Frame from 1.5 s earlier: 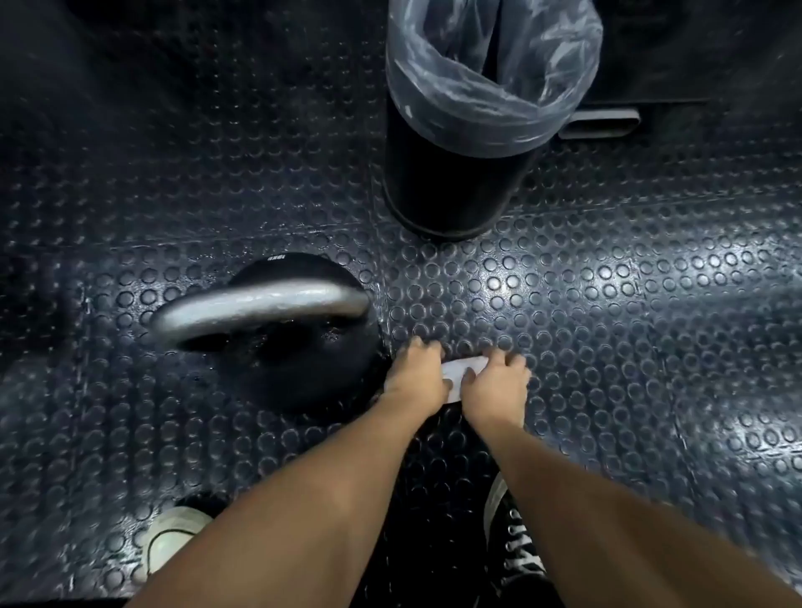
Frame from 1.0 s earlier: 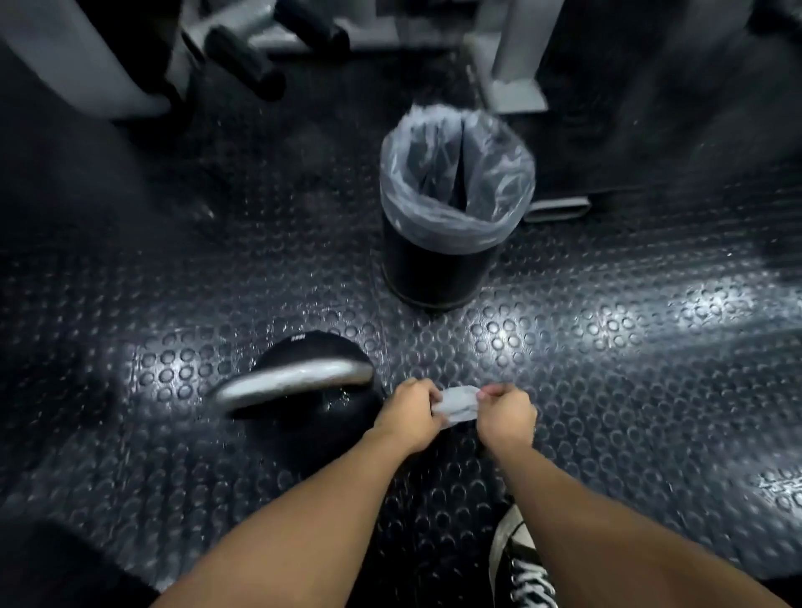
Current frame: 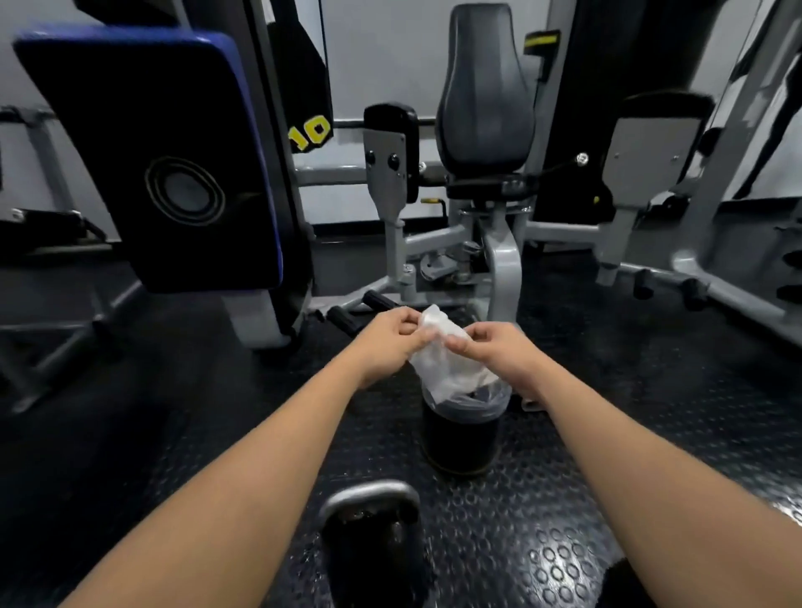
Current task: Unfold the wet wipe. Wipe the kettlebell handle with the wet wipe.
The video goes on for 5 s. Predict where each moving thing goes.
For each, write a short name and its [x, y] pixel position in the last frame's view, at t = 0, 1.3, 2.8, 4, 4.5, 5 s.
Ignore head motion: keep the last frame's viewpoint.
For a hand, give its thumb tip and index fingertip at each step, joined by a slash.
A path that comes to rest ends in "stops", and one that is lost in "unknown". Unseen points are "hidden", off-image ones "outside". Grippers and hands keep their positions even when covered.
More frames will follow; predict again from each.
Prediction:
white wet wipe: [445, 357] [371, 348] [421, 482] [424, 516] [425, 505] [424, 516]
left hand: [436, 327]/[432, 330] [378, 319]/[372, 337] [310, 489]/[318, 503] [306, 515]/[324, 520] [312, 521]/[325, 534] [317, 527]/[328, 530]
right hand: [438, 337]/[451, 348] [391, 342]/[373, 336] [428, 486]/[418, 477] [425, 519]/[412, 499] [426, 514]/[408, 489] [426, 515]/[414, 493]

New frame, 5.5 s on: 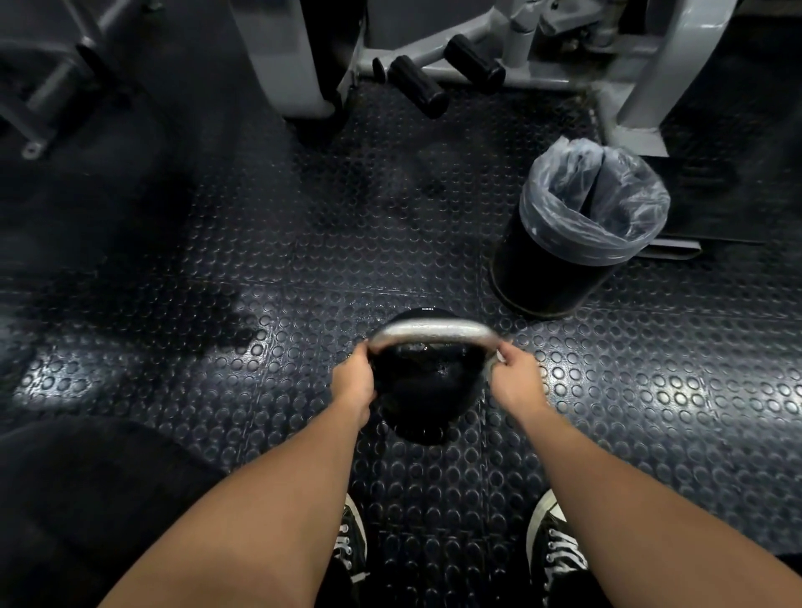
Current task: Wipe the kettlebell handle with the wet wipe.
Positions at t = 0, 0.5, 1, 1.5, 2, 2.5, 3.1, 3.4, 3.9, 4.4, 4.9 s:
white wet wipe: [496, 360] [500, 351] [493, 368] [488, 369] [491, 365] [486, 370] [489, 363] [488, 362] [478, 369] [484, 362] [476, 365]
right hand: [500, 367]/[487, 338] [500, 362]/[488, 331] [497, 369]/[496, 345] [491, 372]/[496, 343] [496, 378]/[500, 342] [489, 382]/[495, 348] [492, 377]/[500, 342] [492, 375]/[502, 344] [481, 371]/[488, 357] stops

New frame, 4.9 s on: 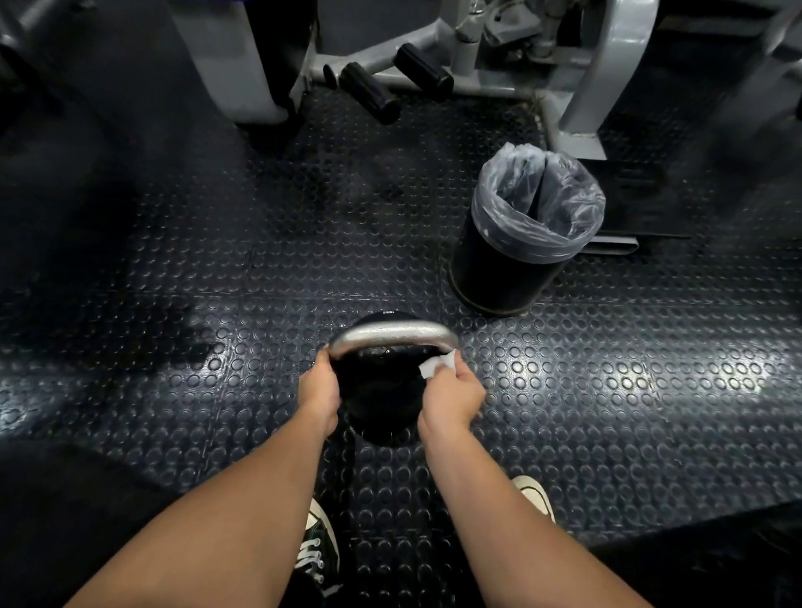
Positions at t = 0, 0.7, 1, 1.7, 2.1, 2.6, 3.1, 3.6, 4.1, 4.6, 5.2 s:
white wet wipe: [437, 365] [439, 362] [445, 358] [458, 340] [456, 335] [457, 332] [455, 324] [445, 321] [450, 322] [445, 322] [452, 322]
left hand: [325, 350]/[347, 362] [326, 350]/[347, 364] [326, 350]/[348, 362] [328, 349]/[349, 361] [327, 350]/[348, 360] [330, 356]/[348, 358] [328, 369]/[341, 353] [334, 362]/[350, 359] stops
right hand: [440, 371]/[452, 354] [444, 369]/[457, 352] [452, 364]/[462, 346] [464, 350]/[460, 323] [470, 349]/[454, 322] [476, 345]/[447, 323] [465, 324]/[436, 323] [462, 310]/[433, 322] [465, 308]/[433, 325] [459, 316]/[432, 329] [469, 316]/[436, 326]

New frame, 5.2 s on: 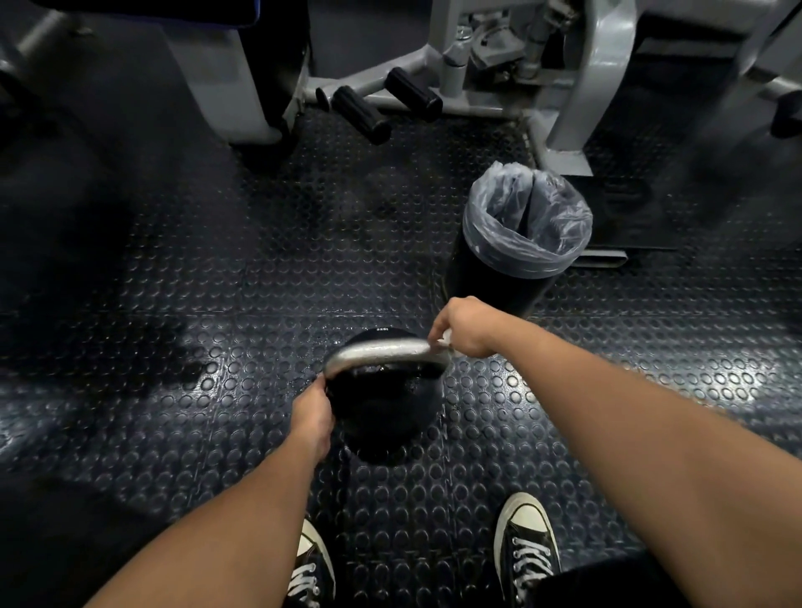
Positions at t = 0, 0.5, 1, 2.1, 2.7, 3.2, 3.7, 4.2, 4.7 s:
white wet wipe: [445, 338] [442, 337] [445, 337] [443, 337] [452, 351] [455, 359] [450, 352] [445, 348] [451, 362]
right hand: [462, 332]/[429, 342] [455, 335]/[426, 344] [467, 336]/[427, 336] [458, 340]/[430, 338] [468, 364]/[443, 344] [464, 376]/[449, 346] [463, 369]/[448, 339] [453, 374]/[441, 343] [457, 382]/[450, 350]

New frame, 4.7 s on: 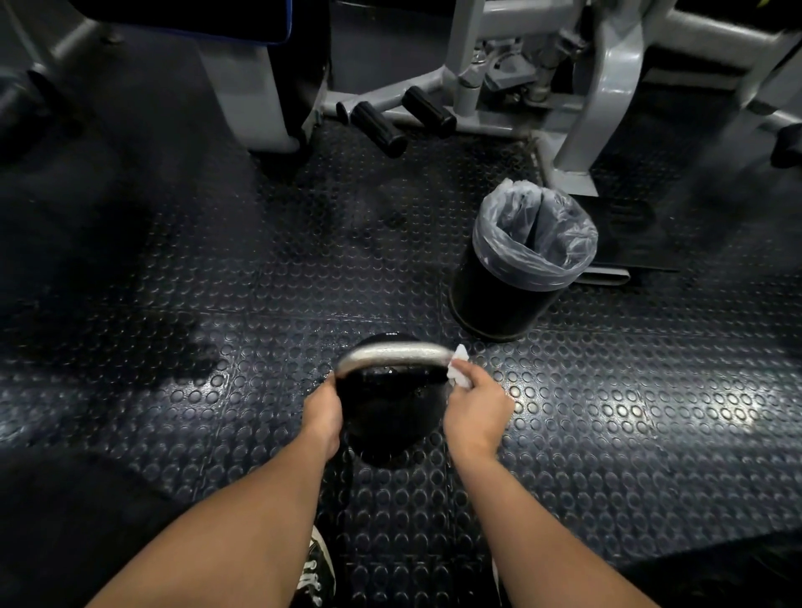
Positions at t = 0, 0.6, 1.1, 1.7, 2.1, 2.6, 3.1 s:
white wet wipe: [459, 367] [453, 353] [449, 377] [458, 355] [457, 367] [436, 381] [447, 379]
right hand: [464, 386]/[458, 356] [458, 371]/[451, 343] [446, 385]/[446, 362] [455, 363]/[457, 346] [452, 370]/[454, 355] [441, 374]/[451, 370] [460, 376]/[470, 377]

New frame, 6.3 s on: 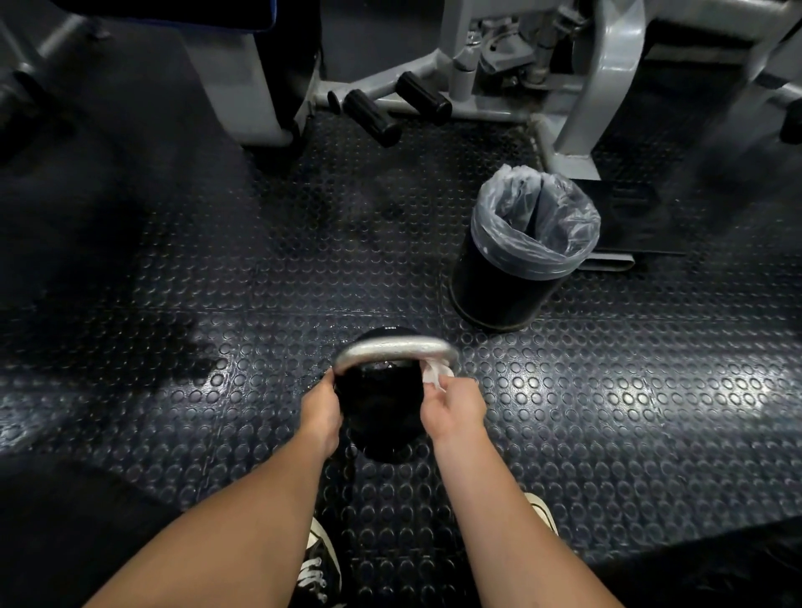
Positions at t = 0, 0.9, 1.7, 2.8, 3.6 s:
white wet wipe: [436, 372] [431, 368] [445, 378] [451, 221] [489, 199]
left hand: [337, 372]/[354, 379] [339, 372]/[355, 377] [318, 348]/[335, 351] [422, 176]/[421, 192] [469, 157]/[486, 190]
right hand: [439, 378]/[435, 373] [430, 384]/[436, 374] [454, 386]/[453, 371] [471, 235]/[495, 217] [483, 191]/[471, 189]

